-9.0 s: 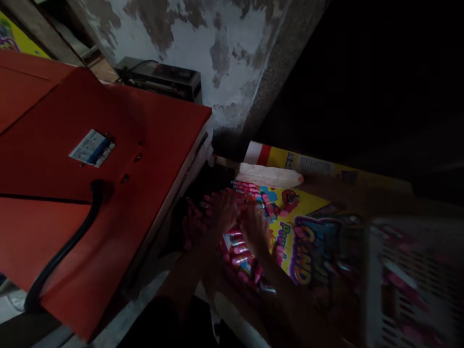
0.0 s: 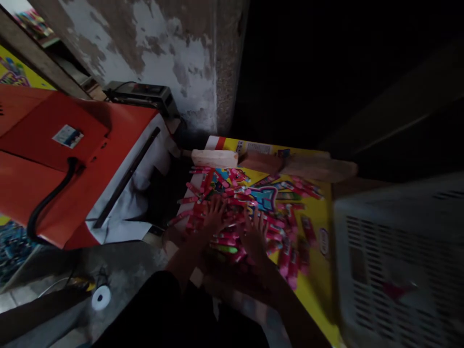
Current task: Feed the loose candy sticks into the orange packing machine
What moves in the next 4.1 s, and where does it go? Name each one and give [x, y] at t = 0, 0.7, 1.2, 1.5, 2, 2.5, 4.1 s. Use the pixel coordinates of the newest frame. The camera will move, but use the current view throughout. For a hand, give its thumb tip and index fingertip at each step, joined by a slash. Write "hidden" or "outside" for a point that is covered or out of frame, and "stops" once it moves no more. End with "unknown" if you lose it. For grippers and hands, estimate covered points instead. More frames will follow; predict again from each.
pile of pink candy sticks: [238, 222] [224, 215] [233, 223] [255, 223] [274, 236] [198, 216] [175, 192]
left hand: [229, 215]/[224, 199] [204, 183]/[207, 173] [192, 183]/[195, 174] [266, 199]/[272, 188] [304, 203]/[312, 195] [200, 190]/[205, 180] [197, 190]/[191, 178]
right hand: [241, 222]/[246, 209] [200, 198]/[201, 189] [199, 187]/[205, 177] [283, 195]/[295, 188] [285, 215]/[302, 206] [205, 192]/[213, 183] [275, 270]/[276, 248]

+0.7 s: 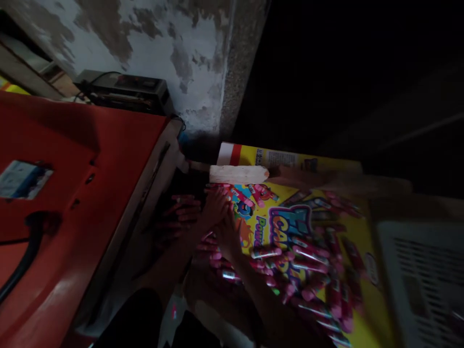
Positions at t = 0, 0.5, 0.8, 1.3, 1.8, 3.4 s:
pile of pink candy sticks: [265, 256] [274, 262] [311, 268] [328, 278] [229, 257] [194, 224]
left hand: [227, 206]/[228, 193] [210, 206]/[213, 194] [313, 231]/[318, 215] [349, 228]/[355, 217] [222, 216]/[227, 203] [218, 216]/[209, 200]
right hand: [222, 226]/[221, 213] [220, 212]/[225, 198] [328, 221]/[339, 211] [329, 243]/[347, 231] [229, 219]/[236, 206] [329, 316]/[330, 291]

